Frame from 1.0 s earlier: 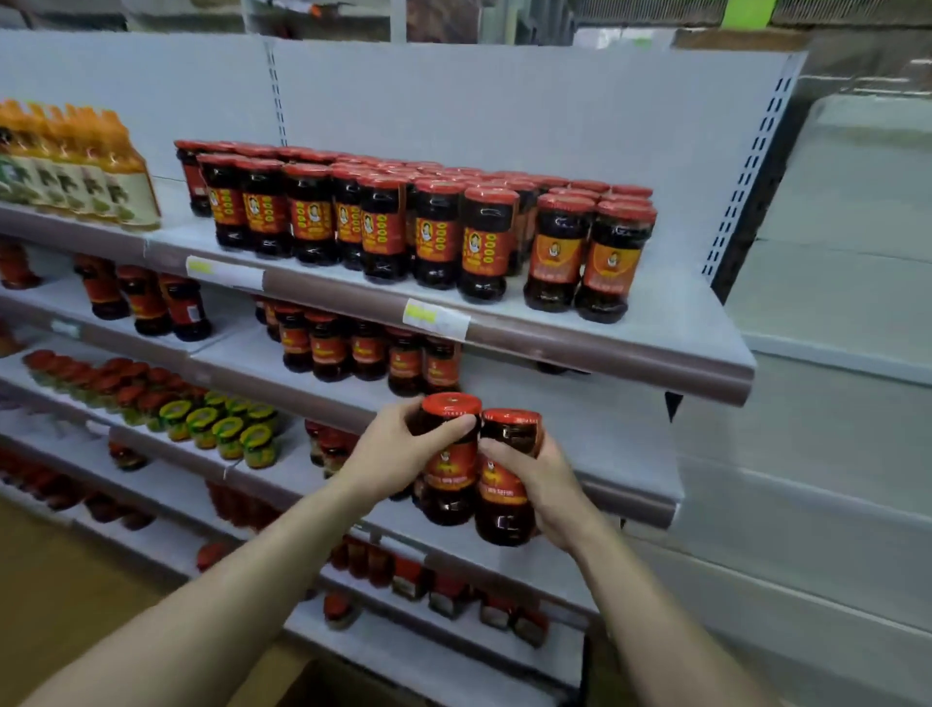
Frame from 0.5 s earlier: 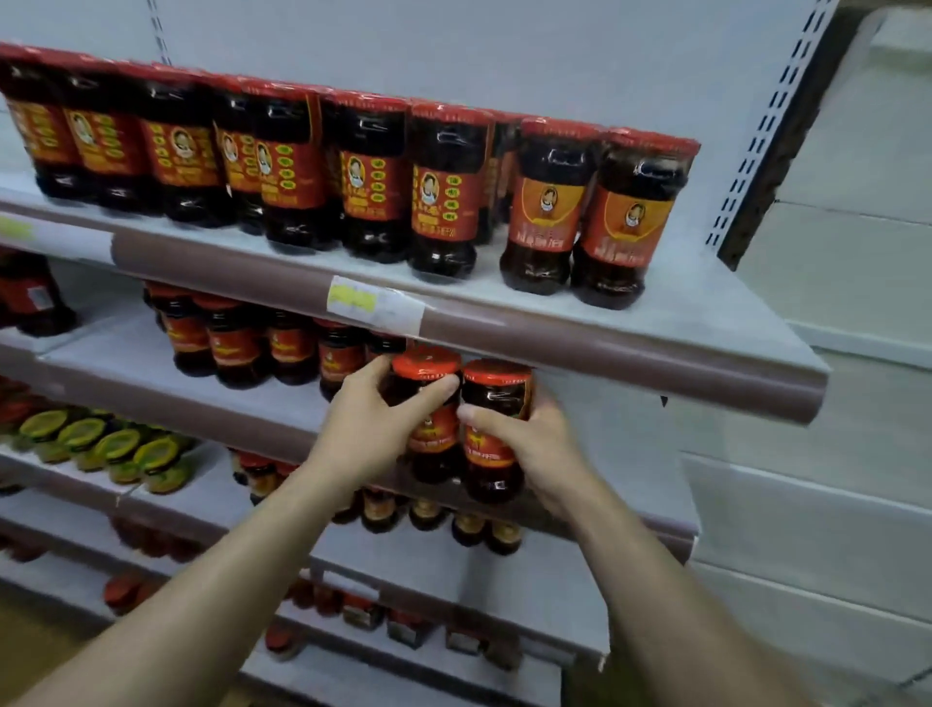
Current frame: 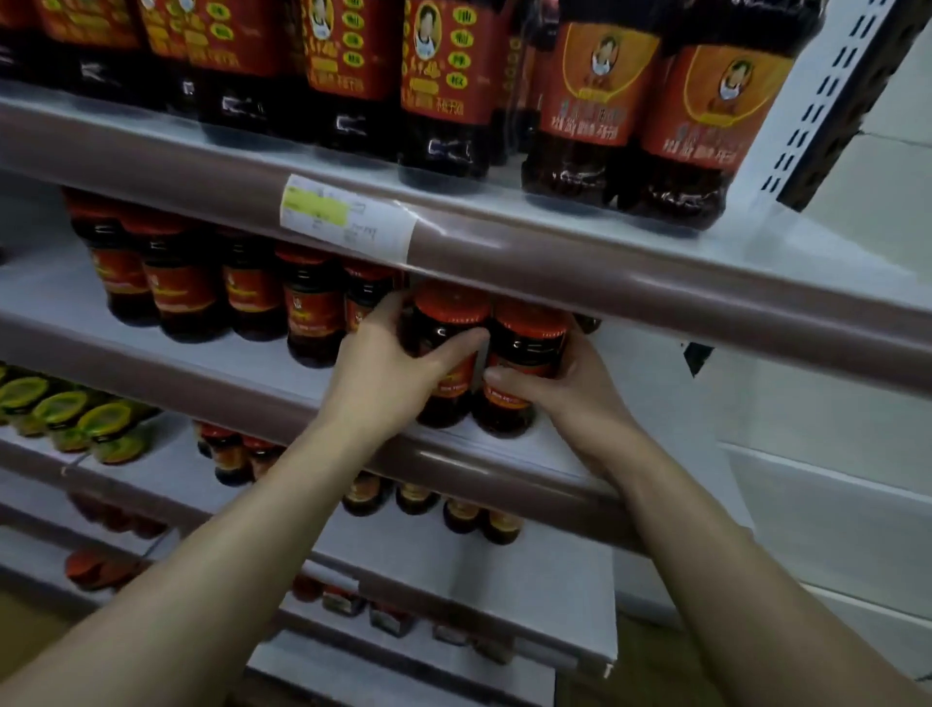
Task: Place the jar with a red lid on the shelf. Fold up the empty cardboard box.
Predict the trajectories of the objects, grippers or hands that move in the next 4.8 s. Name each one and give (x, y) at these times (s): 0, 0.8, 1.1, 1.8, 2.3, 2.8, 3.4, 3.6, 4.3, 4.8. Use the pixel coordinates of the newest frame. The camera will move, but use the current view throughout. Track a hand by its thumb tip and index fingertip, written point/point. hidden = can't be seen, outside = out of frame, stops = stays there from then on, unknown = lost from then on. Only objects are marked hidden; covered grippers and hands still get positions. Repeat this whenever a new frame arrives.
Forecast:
left hand: (481, 333)/(437, 289) (443, 396)/(415, 362) (443, 396)/(416, 362) (383, 472)/(363, 414) (239, 635)/(254, 595) outside/(294, 679) outside outside outside outside
right hand: (487, 382)/(515, 319) (481, 403)/(508, 348) (480, 400)/(509, 352) (412, 487)/(443, 443) (256, 642)/(289, 603) outside/(304, 700) outside outside outside outside

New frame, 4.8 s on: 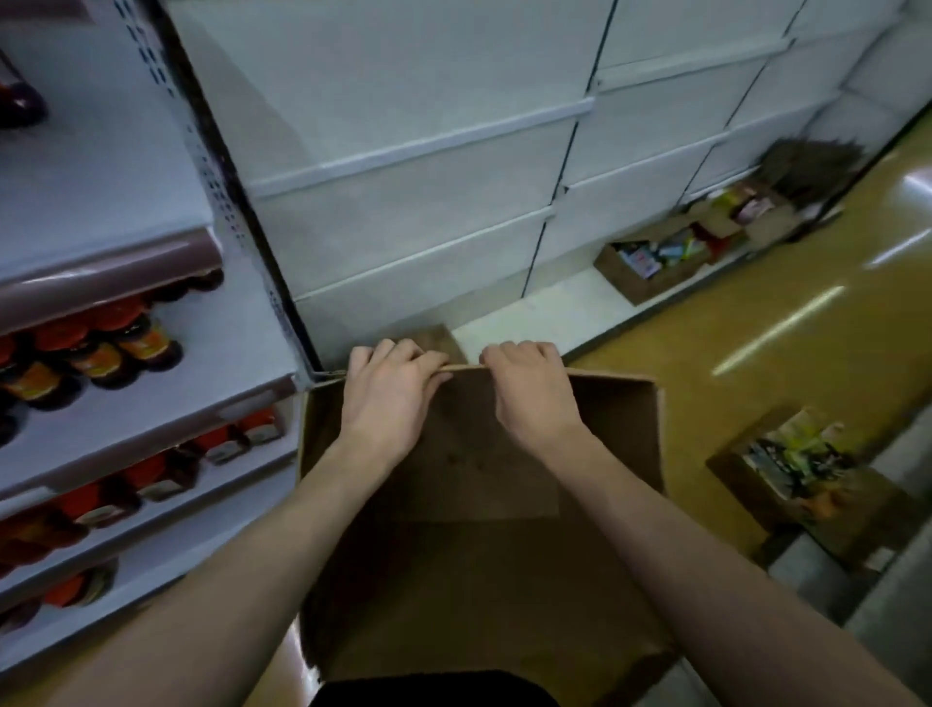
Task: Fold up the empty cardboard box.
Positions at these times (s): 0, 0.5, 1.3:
empty brown cardboard box: (481, 532) (568, 357) (609, 264)
left hand: (444, 366)/(443, 359) (541, 272)/(540, 270) (575, 232)/(573, 222)
right hand: (503, 375)/(484, 352) (593, 292)/(582, 271) (609, 224)/(599, 217)

